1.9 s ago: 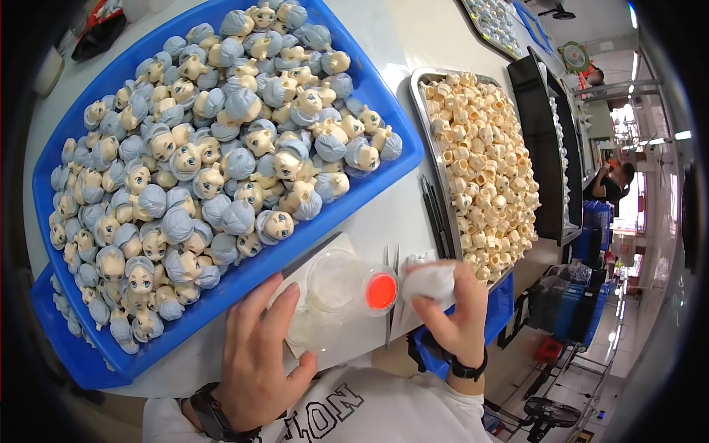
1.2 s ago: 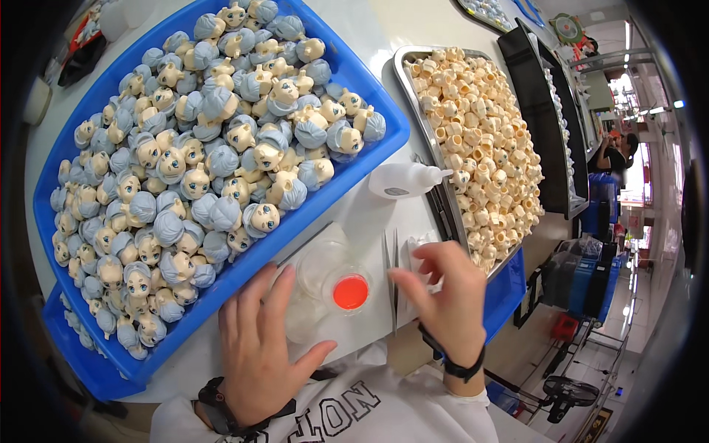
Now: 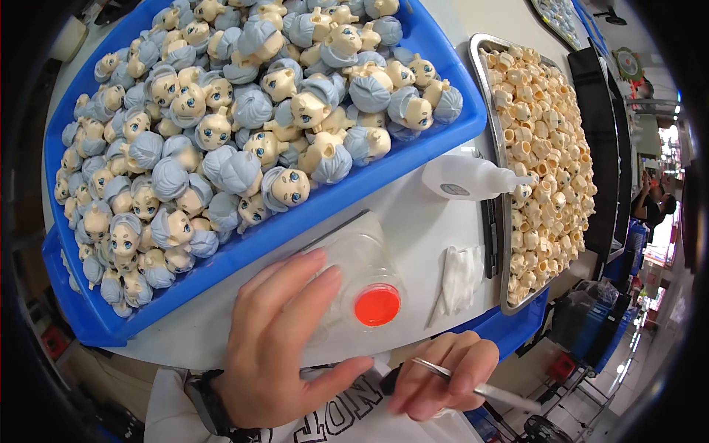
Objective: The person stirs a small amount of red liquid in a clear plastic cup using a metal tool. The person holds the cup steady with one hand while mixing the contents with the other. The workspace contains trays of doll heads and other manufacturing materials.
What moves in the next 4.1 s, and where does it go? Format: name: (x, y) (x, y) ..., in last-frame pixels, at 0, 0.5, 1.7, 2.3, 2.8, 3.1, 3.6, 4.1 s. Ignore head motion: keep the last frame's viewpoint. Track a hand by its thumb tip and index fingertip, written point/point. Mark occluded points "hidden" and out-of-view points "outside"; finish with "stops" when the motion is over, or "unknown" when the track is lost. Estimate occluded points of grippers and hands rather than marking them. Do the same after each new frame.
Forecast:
metal tweezers: (476, 387) (454, 369) (416, 369) (416, 368) (417, 367) (415, 366) (413, 366) (409, 367)
clear plastic cup of red liquid on a flat base: (374, 300) (377, 302) (368, 317) hidden hidden hidden (372, 317) (373, 316)
left hand: (362, 357)/(336, 279) (352, 321)/(356, 258) (366, 336)/(338, 280) unknown
right hand: (460, 393)/(460, 384) (435, 390)/(453, 354) (403, 379)/(443, 368) (405, 377)/(443, 368) (407, 373)/(443, 366) (403, 370)/(440, 365) (401, 375)/(438, 367) (397, 374)/(435, 367)

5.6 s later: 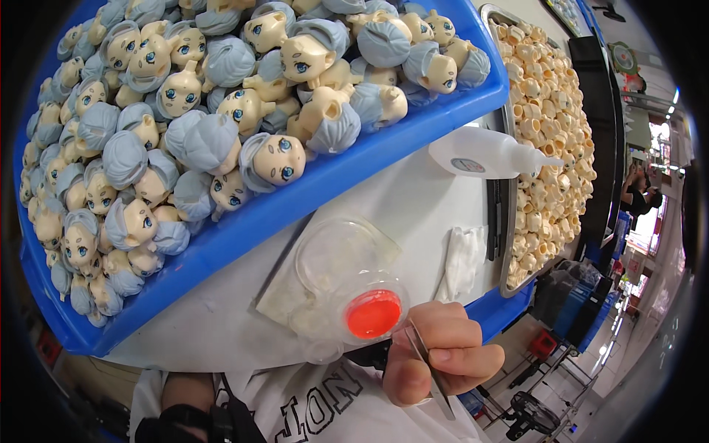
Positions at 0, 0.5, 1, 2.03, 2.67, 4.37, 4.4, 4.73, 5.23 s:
metal tweezers: (429, 368) (422, 366) (424, 365) (425, 368) (424, 366) (420, 363) (420, 363) (423, 359) (425, 354)
right hand: (391, 369)/(446, 357) (387, 364)/(434, 357) (408, 376)/(438, 355) (394, 370)/(443, 357) (385, 364)/(435, 353) (388, 362)/(433, 354) (390, 361)/(433, 353) (402, 361)/(437, 352) (408, 366)/(445, 346)

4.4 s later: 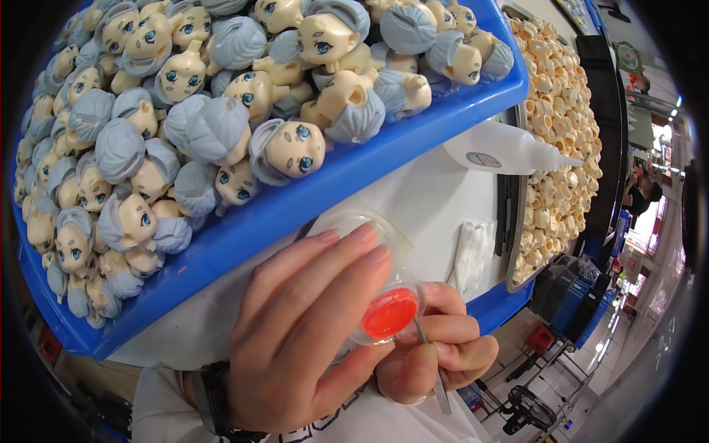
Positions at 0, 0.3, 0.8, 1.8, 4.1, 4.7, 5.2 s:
right hand: (401, 360)/(443, 350) (414, 359)/(447, 349) (420, 364)/(455, 344) (396, 365)/(444, 351) (388, 365)/(440, 352) (392, 366)/(438, 353) (391, 361)/(438, 350)

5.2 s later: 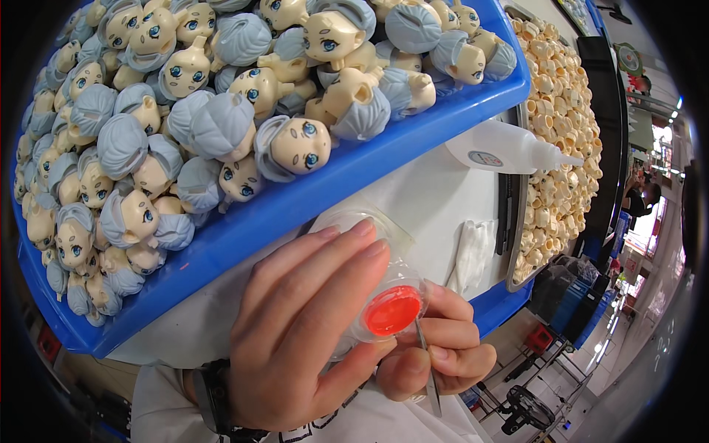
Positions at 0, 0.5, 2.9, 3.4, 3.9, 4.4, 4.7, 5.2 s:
right hand: (393, 359)/(440, 348) (393, 360)/(443, 349) (392, 360)/(444, 349) (379, 358)/(434, 358) (401, 368)/(431, 360) (400, 357)/(444, 354) (390, 358)/(453, 355) (381, 344)/(430, 359)

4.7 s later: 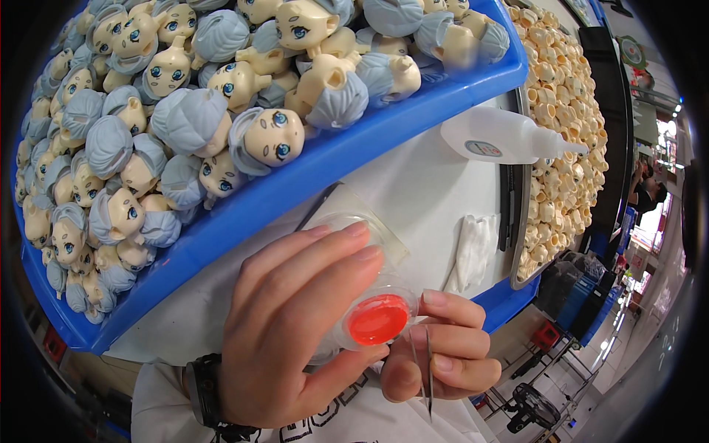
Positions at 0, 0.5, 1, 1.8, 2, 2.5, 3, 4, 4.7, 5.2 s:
metal tweezers: (425, 371) (421, 365) (421, 371) (436, 370) (439, 360) (442, 331) (443, 326) (450, 347) stops
right hand: (383, 360)/(450, 359) (375, 346)/(426, 362) (387, 353)/(430, 365) (395, 360)/(445, 357) (407, 359)/(449, 349) (441, 339)/(453, 321) (448, 339)/(455, 319) (424, 359)/(461, 335) (419, 351)/(461, 341) (417, 350)/(461, 340)

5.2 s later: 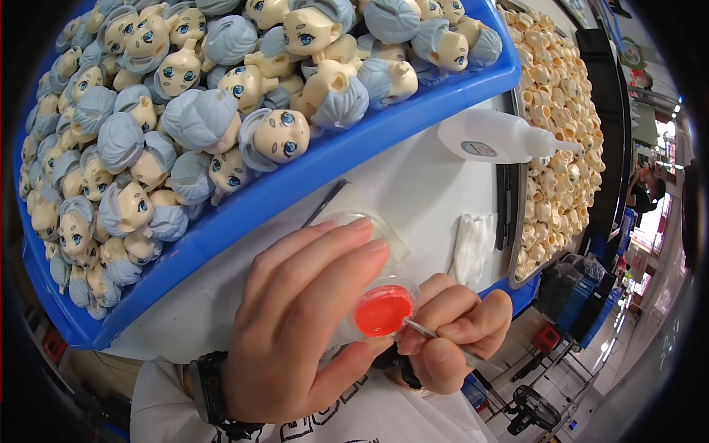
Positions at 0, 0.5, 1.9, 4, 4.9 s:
metal tweezers: (449, 346) (450, 357) (441, 375) (443, 387) (438, 387)
clear plastic cup of red liquid on a flat base: (381, 307) (380, 307) (379, 308) (378, 319) (382, 324)
left hand: (389, 344)/(364, 251) (389, 339)/(364, 251) (383, 338)/(358, 260) (368, 340)/(363, 278) (368, 344)/(370, 285)
right hand: (416, 344)/(459, 334) (426, 376)/(467, 341) (407, 370)/(458, 360) (405, 375)/(462, 371) (400, 377)/(464, 376)

